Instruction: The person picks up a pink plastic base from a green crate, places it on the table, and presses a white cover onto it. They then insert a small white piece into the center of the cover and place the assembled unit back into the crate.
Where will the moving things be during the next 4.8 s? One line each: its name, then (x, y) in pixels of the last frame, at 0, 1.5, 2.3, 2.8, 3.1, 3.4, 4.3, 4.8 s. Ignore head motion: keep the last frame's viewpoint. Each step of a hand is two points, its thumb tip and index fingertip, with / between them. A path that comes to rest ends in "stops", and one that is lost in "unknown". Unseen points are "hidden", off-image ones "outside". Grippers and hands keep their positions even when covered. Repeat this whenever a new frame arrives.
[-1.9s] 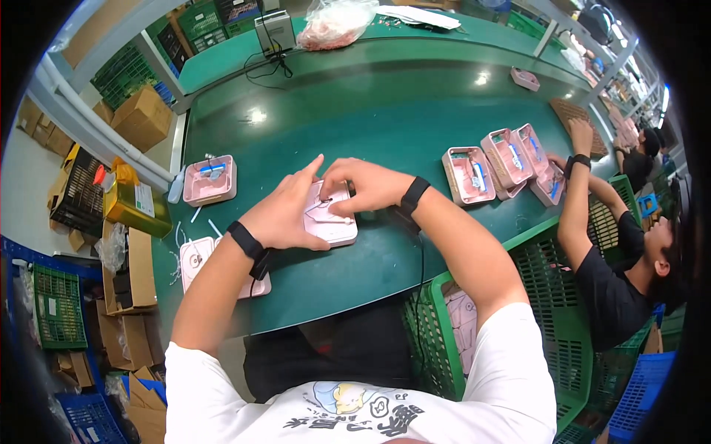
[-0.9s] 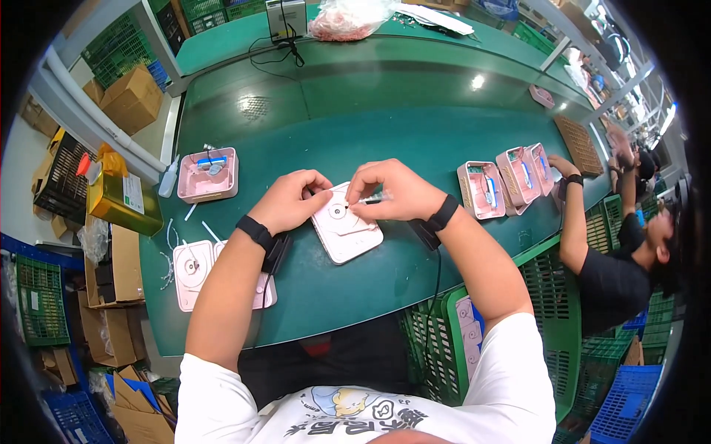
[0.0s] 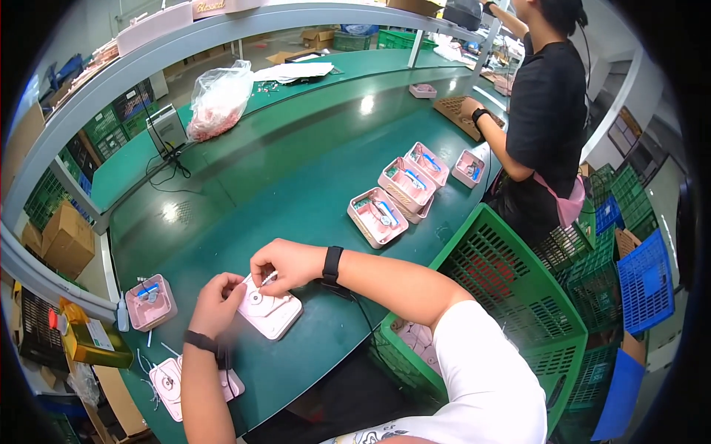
thin white twist tie: (269, 277) (260, 270) (257, 271) (257, 269) (245, 267) (240, 273) (248, 260) hidden
left hand: (241, 286)/(241, 284) (240, 286)/(241, 285) (241, 286)/(241, 286) (241, 287)/(241, 286) (238, 286)/(236, 284) (243, 286)/(237, 284) (247, 285)/(242, 272) (245, 297)/(236, 302)
right hand: (264, 291)/(260, 283) (263, 292)/(259, 283) (261, 292)/(256, 284) (260, 289)/(253, 278) (255, 287)/(248, 271) (255, 289)/(244, 269) (265, 284)/(253, 262) (280, 289)/(261, 283)

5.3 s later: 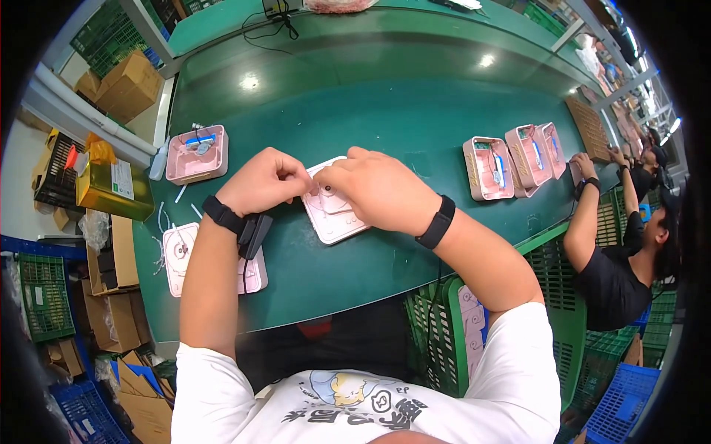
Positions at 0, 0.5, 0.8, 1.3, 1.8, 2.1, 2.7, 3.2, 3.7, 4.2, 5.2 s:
pink plastic case with cover: (337, 203) (333, 207) (333, 207) (342, 204) (349, 201) (338, 208) (338, 190) (341, 193) (345, 194) (345, 184) (329, 182)
left hand: (311, 186)/(307, 189) (322, 182)/(318, 176) (324, 184)/(318, 178) (329, 194)/(323, 179) (337, 189)/(326, 175) (315, 180)/(308, 166) (306, 181)/(310, 173) (314, 183)/(314, 176) (320, 185)/(320, 177) (329, 183)/(330, 170) (314, 169)/(310, 151)
right hand: (349, 191)/(323, 180) (336, 196)/(338, 187) (324, 205)/(336, 200) (352, 198)/(352, 188) (349, 194)/(345, 173) (334, 190)/(332, 173) (322, 181)/(336, 174) (322, 182)/(337, 174) (328, 182)/(342, 176) (347, 175)/(354, 172) (337, 141)/(345, 138)

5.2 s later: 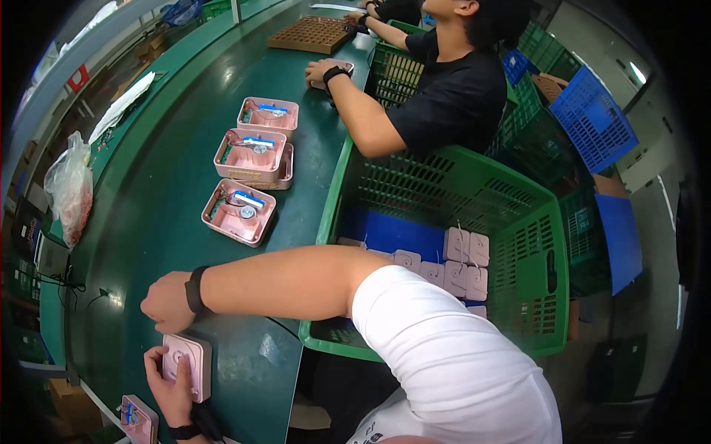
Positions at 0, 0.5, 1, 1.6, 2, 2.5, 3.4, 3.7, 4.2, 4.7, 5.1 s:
pink plastic case with cover: (187, 366) (193, 372) (197, 371) (203, 369) (199, 369) (162, 377) (237, 201) stops
pink plastic case with cover: outside outside outside outside outside outside outside (218, 417) (223, 385) (223, 399) (223, 399)
thin white twist tie: outside outside outside outside outside outside hidden hidden (190, 380) (189, 373) (188, 366)
left hand: (181, 359)/(166, 352) (184, 366)/(164, 353) (189, 364)/(167, 346) (196, 355)/(174, 339) (204, 359)/(163, 337) (157, 370)/(149, 335) outside/(181, 436) (248, 433)/(181, 411) (214, 395)/(170, 383) (214, 409)/(157, 396) (214, 411)/(162, 394)
right hand: (167, 328)/(170, 316) (194, 363)/(175, 348) (194, 357)/(184, 350) (198, 348)/(190, 348) (194, 347)/(187, 346) (187, 358)/(136, 352) (233, 217)/(221, 161) (197, 292)/(176, 252) (211, 383)/(197, 370) (213, 394)/(207, 388) (208, 389)/(204, 383)

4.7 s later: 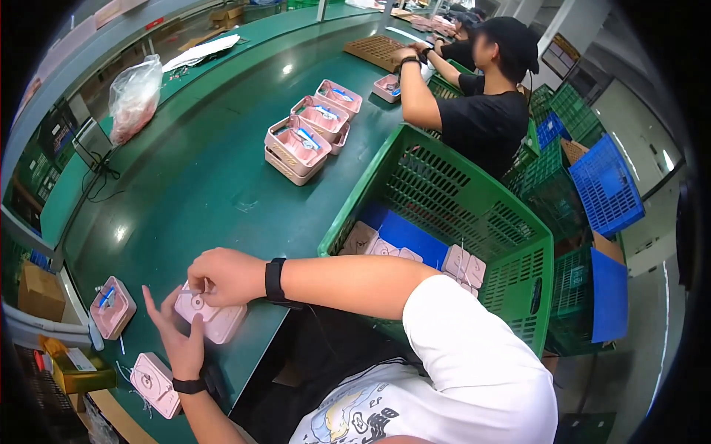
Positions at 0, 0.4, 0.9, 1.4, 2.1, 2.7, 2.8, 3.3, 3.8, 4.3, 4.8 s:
thin white twist tie: (189, 277) (190, 272) hidden hidden (183, 274) (184, 296) (178, 301) (197, 319) (195, 315) (193, 311) hidden
left hand: (196, 320)/(148, 284) (196, 321)/(154, 285) (197, 320)/(157, 285) (198, 320)/(162, 285) (199, 320)/(166, 285) (197, 316)/(183, 292) (198, 316)/(184, 296) (198, 311)/(191, 313) (195, 315)/(190, 320) (192, 307)/(188, 311) (199, 318)/(195, 320)
right hand: (206, 299)/(202, 291) (203, 294)/(202, 287) (206, 298)/(202, 293) (207, 294)/(200, 291) (203, 292)/(189, 281) (206, 293)/(195, 287) (207, 296)/(197, 293) (222, 295)/(204, 294) (221, 299)/(200, 304) (213, 299)/(200, 291) (218, 300)/(202, 304)

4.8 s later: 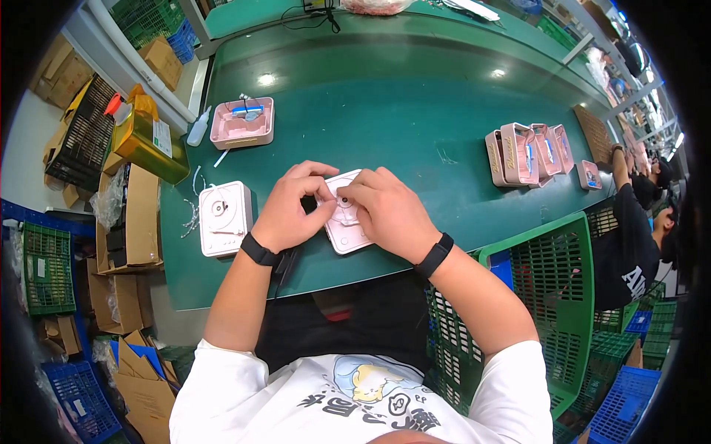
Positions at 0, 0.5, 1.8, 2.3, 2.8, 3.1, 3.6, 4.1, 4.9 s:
pink plastic case with cover: (350, 212) (352, 216) (353, 225) (349, 223) (352, 229) (355, 232) (348, 229) (351, 228) (436, 156)
left hand: (331, 201)/(325, 199) (350, 245)/(338, 188) (308, 242)/(326, 198) (316, 240)/(330, 199) (323, 220)/(324, 210) (328, 222)/(327, 215) (343, 215)/(339, 189) (350, 251)/(343, 203) (235, 221)/(209, 193)
right hand: (363, 203)/(346, 194) (356, 209)/(349, 198) (324, 199)/(329, 190) (328, 201)/(339, 193) (341, 210)/(351, 196) (341, 208)/(350, 198) (361, 202)/(364, 199) (368, 185)/(362, 184) (418, 170)/(450, 135)

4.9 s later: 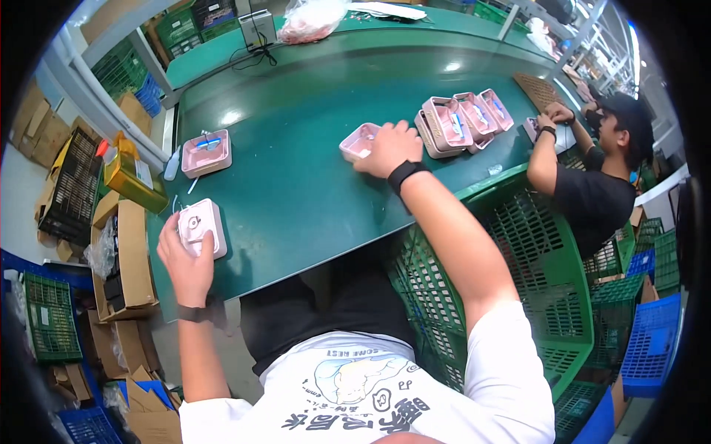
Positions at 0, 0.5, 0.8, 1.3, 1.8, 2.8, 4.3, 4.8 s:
pink plastic case with cover: (366, 145) (408, 141) stops
pink plastic case with cover: (201, 231) (245, 223) (297, 240) (295, 225) stops
thin white twist tie: hidden hidden (283, 212) (303, 213) (311, 198) (295, 182) (298, 196) (281, 197)
left hand: (209, 235)/(185, 214) (263, 253)/(217, 204) (309, 273)/(262, 213) (309, 254)/(264, 211) (310, 256)/(269, 215) stops
right hand: (358, 164)/(381, 128) (319, 175)/(336, 154) (289, 222)/(288, 202) (303, 212)/(304, 203) (301, 210)/(304, 202) (297, 205)/(302, 188) (293, 209)/(297, 194) (299, 208)/(297, 196)

